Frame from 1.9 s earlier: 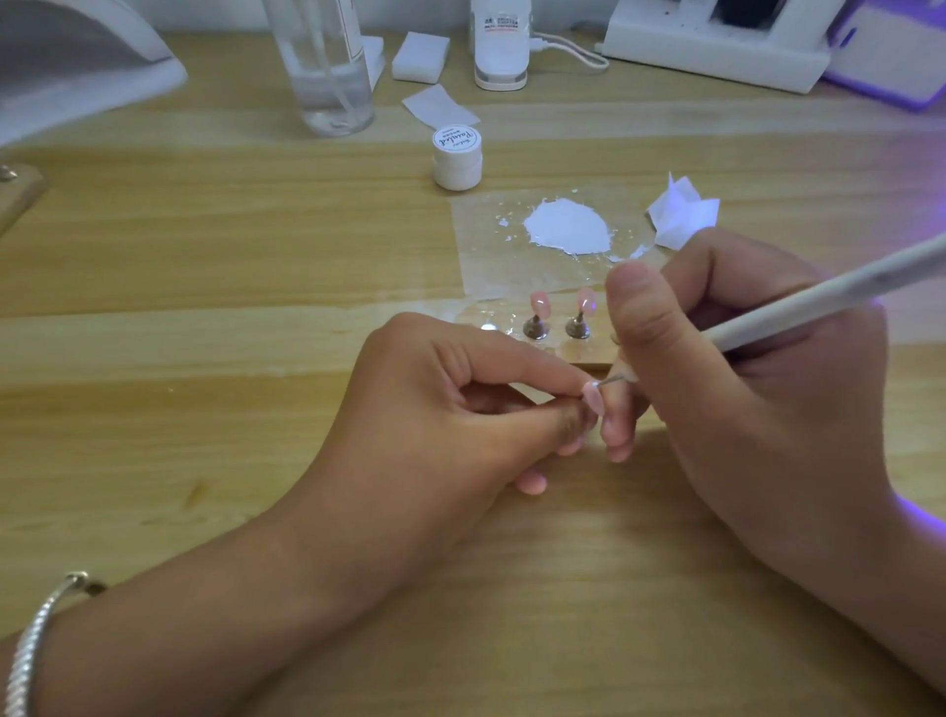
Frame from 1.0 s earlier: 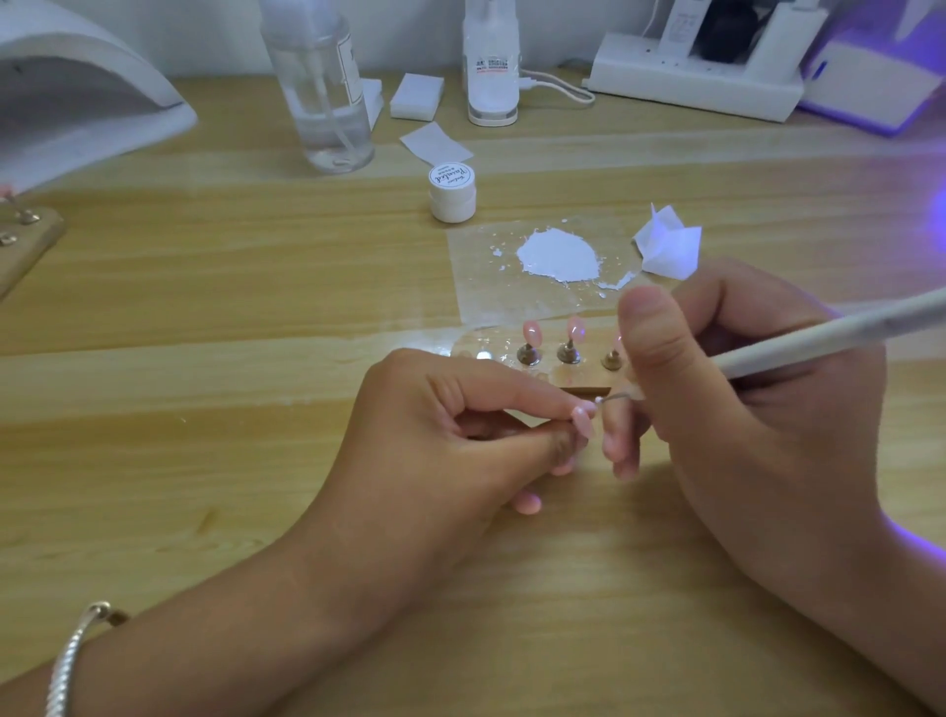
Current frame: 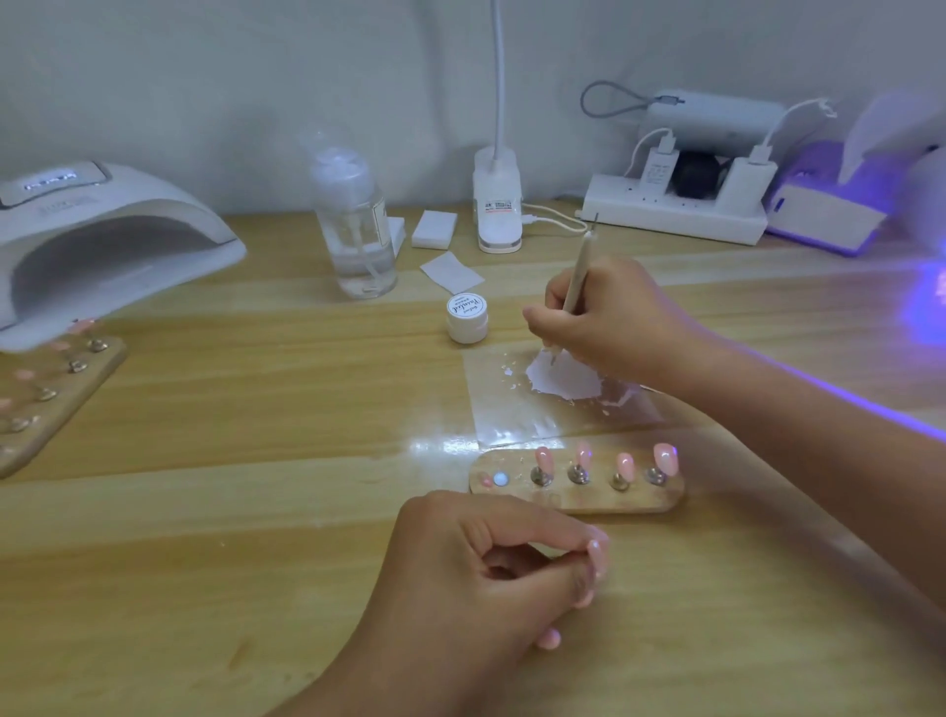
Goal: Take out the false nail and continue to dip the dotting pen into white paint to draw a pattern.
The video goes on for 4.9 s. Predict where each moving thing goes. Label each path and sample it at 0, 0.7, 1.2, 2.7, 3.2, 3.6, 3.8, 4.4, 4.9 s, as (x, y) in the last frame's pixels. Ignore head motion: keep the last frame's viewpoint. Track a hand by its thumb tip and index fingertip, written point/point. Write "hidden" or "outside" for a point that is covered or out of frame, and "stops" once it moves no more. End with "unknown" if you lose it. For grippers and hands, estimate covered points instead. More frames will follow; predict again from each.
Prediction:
white dotting pen: (575, 288) (704, 212) (786, 485) (783, 466) (767, 238) (601, 290) (599, 298) (636, 269) (605, 301)
right hand: (532, 309)/(568, 341) (579, 211)/(615, 284) (616, 439)/(658, 520) (626, 423)/(679, 508) (604, 238)/(678, 313) (539, 273)/(564, 344) (541, 287)/(565, 350) (578, 240)/(591, 315) (549, 278)/(571, 342)

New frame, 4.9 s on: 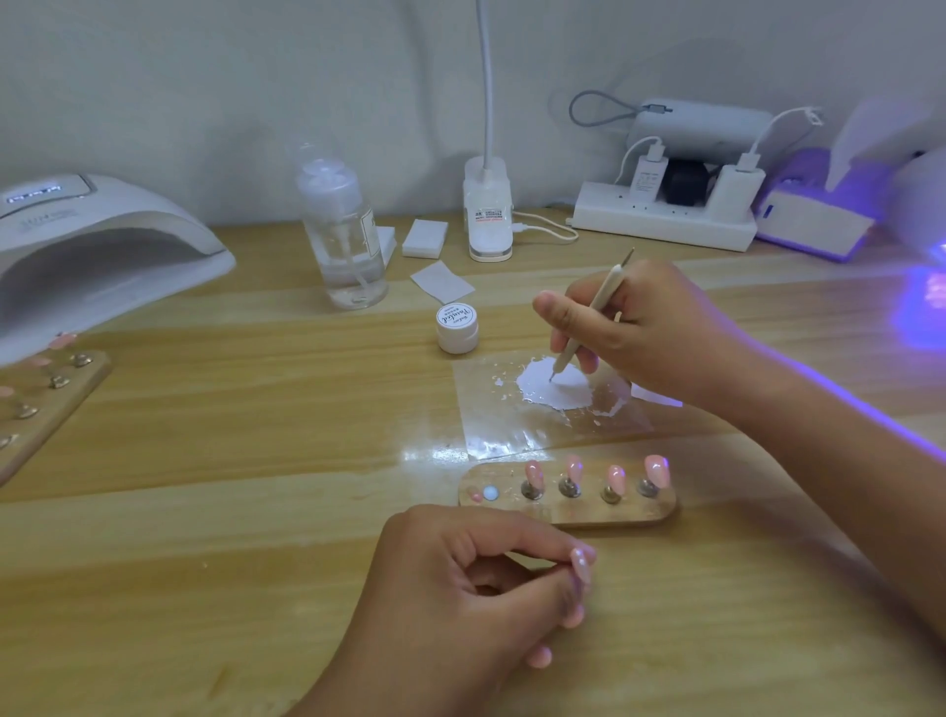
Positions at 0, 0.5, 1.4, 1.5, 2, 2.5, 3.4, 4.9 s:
white dotting pen: (594, 310) (605, 290) (782, 491) (773, 494) (752, 505) (752, 504) (869, 427) (839, 431)
pink false nail on metal stand: (581, 565) (580, 564) (578, 553) (578, 554) (580, 553) (580, 555) (561, 528) (491, 480)
left hand: (596, 588)/(604, 568) (602, 586)/(605, 567) (593, 567)/(600, 559) (595, 567)/(600, 555) (587, 569)/(598, 562) (587, 569)/(594, 554) (588, 548)/(578, 530) (552, 496)/(544, 483)
right hand: (537, 288)/(561, 352) (553, 262)/(564, 332) (604, 443)/(639, 523) (610, 444)/(644, 531) (580, 455)/(629, 539) (581, 464)/(624, 542) (739, 320)/(769, 428) (708, 362)/(701, 455)

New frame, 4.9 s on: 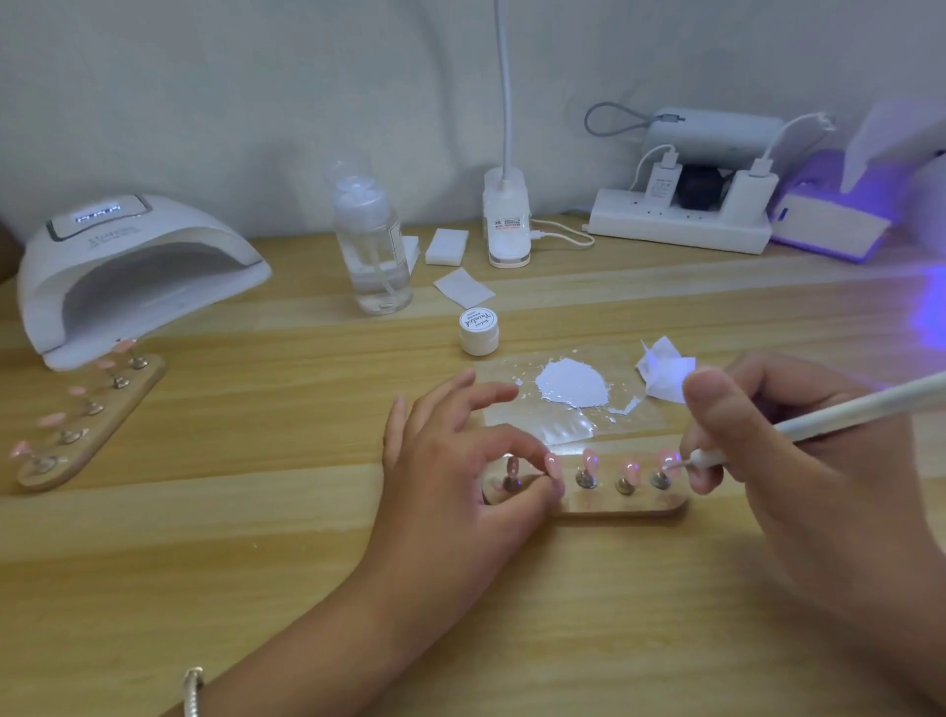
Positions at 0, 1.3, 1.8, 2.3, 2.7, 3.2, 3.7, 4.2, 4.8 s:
white dotting pen: (828, 418) (857, 433) (813, 358) (584, 309) (588, 312) stops
pink false nail on metal stand: (553, 467) (484, 407) (479, 409) (485, 434) stops
left hand: (569, 485)/(561, 473) (500, 420)/(506, 407) (490, 418)/(503, 402) (494, 436)/(500, 439) (489, 436)/(499, 440) (485, 439)/(493, 446) (491, 435)/(495, 442) (491, 437)/(496, 443) (484, 442)/(492, 447)
right hand: (707, 357)/(706, 444) (747, 363)/(737, 448) (697, 322)/(691, 390) (529, 298)/(566, 344) (541, 304)/(572, 348) (543, 305)/(572, 347) (542, 302)/(576, 342) stops

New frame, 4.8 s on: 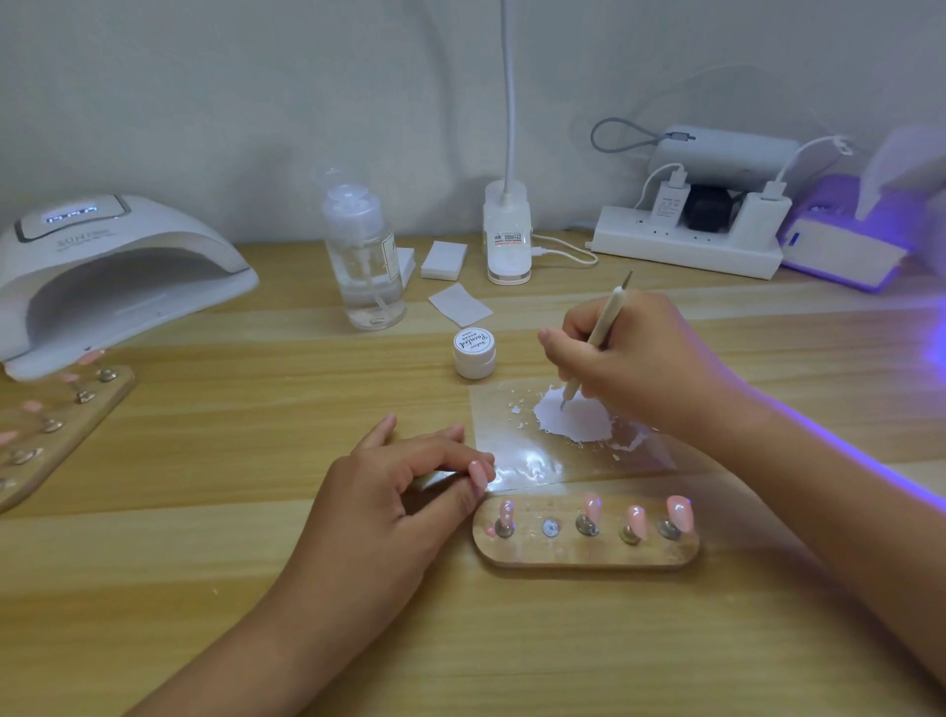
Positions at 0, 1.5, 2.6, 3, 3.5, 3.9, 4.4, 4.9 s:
white dotting pen: (597, 337) (632, 349) (625, 353) (635, 336) (692, 256) (606, 331) (596, 339) (673, 269)
pink false nail on metal stand: (477, 475) (490, 453) (491, 457) (495, 455) (498, 466) (465, 442) (471, 445) (483, 453)
left hand: (476, 478)/(484, 485) (485, 451)/(511, 445) (485, 451)/(518, 453) (487, 455)/(508, 456) (489, 460)/(510, 461) (471, 442)/(492, 441) (475, 444)/(496, 443) (488, 451)/(505, 452)
right hand: (547, 330)/(583, 377) (472, 328)/(523, 412) (468, 343)/(513, 420) (488, 303)/(532, 397) (568, 184)/(605, 300) (547, 320)/(567, 383) (535, 332)/(558, 390) (550, 257)/(570, 340)

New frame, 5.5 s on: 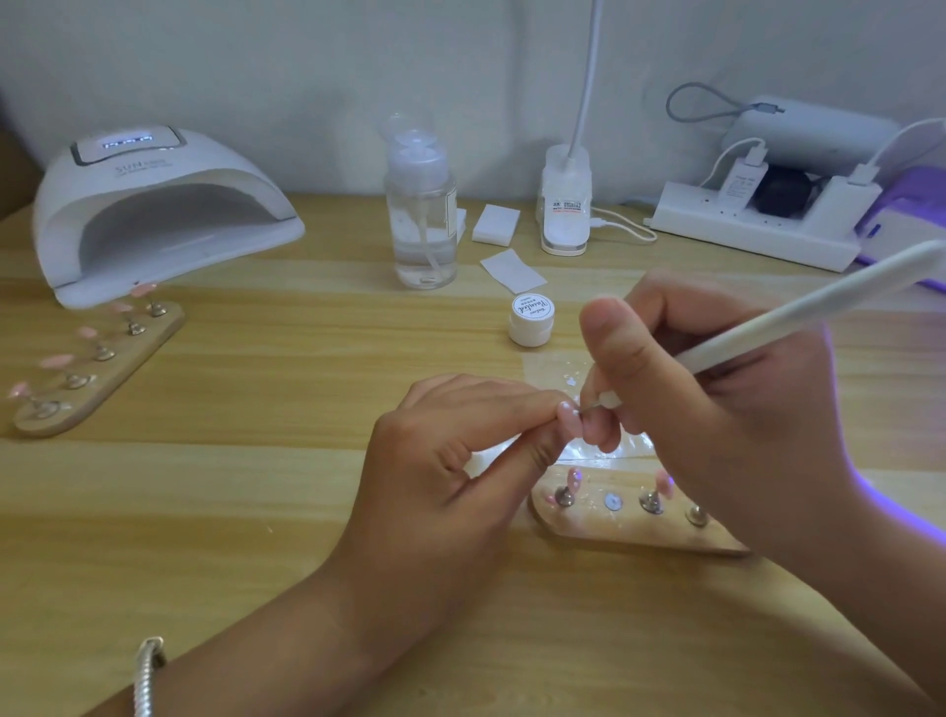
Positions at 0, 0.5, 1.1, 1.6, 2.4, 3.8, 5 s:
white dotting pen: (769, 327) (761, 322) (756, 328) (776, 301) (682, 307) (687, 309) (819, 291)
pink false nail on metal stand: (569, 418) (570, 417) (570, 418) (570, 417) (548, 412) (559, 414) (561, 411)
left hand: (568, 411)/(596, 421) (570, 412)/(597, 429) (569, 415)/(597, 426) (566, 417)/(586, 416) (553, 416)/(577, 416) (561, 416)/(581, 419) (567, 417)/(588, 419)
right hand: (589, 303)/(619, 393) (580, 311)/(602, 394) (577, 315)/(602, 396) (616, 267)/(634, 364) (615, 284)/(616, 352) (617, 288)/(625, 355) (649, 228)/(652, 304)

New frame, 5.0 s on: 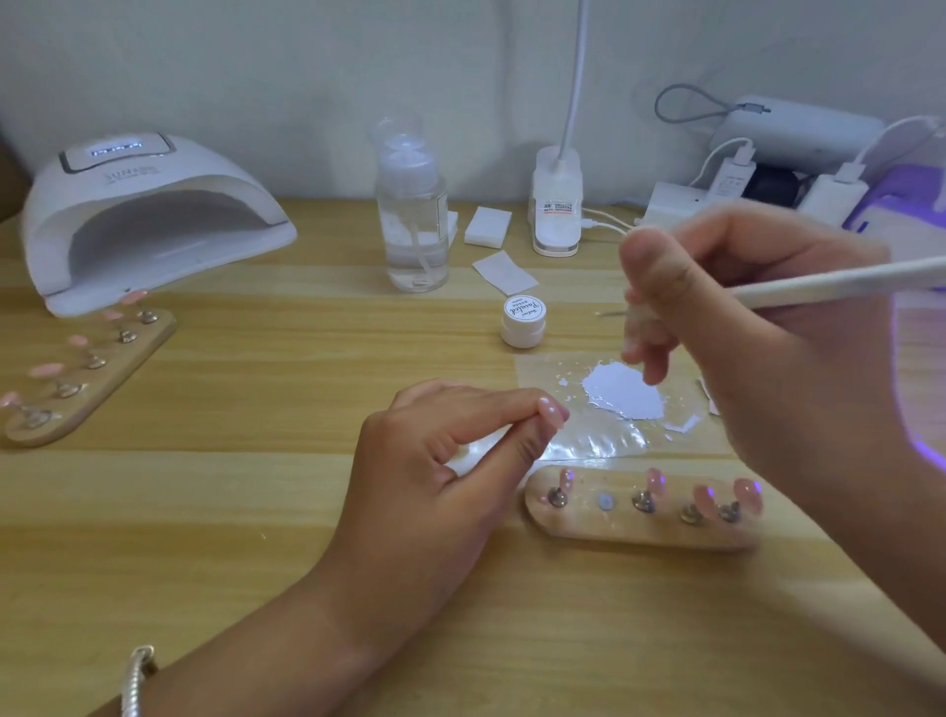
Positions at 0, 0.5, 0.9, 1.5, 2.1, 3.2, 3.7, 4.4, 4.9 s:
white dotting pen: (798, 288) (758, 359) (757, 360) (758, 360) (797, 312) (663, 316) stops
pink false nail on metal stand: (551, 411) (553, 409) (552, 410) (551, 410) (551, 410) (548, 409) (543, 425) (544, 434) (544, 433)
left hand: (557, 417)/(578, 419) (555, 414)/(576, 406) (554, 410)/(576, 405) (554, 412)/(577, 402) (556, 409)/(579, 401) (558, 409)/(580, 408) (547, 426)/(561, 429) (546, 429)/(560, 444) (546, 432)/(560, 442)
right hand: (633, 229)/(638, 304) (601, 296)/(606, 391) (590, 310)/(584, 393) (582, 316)/(584, 395) (668, 241)/(649, 336) (613, 278)/(607, 358) (612, 281)/(603, 361) (614, 286)/(605, 367) (612, 288)/(605, 372)

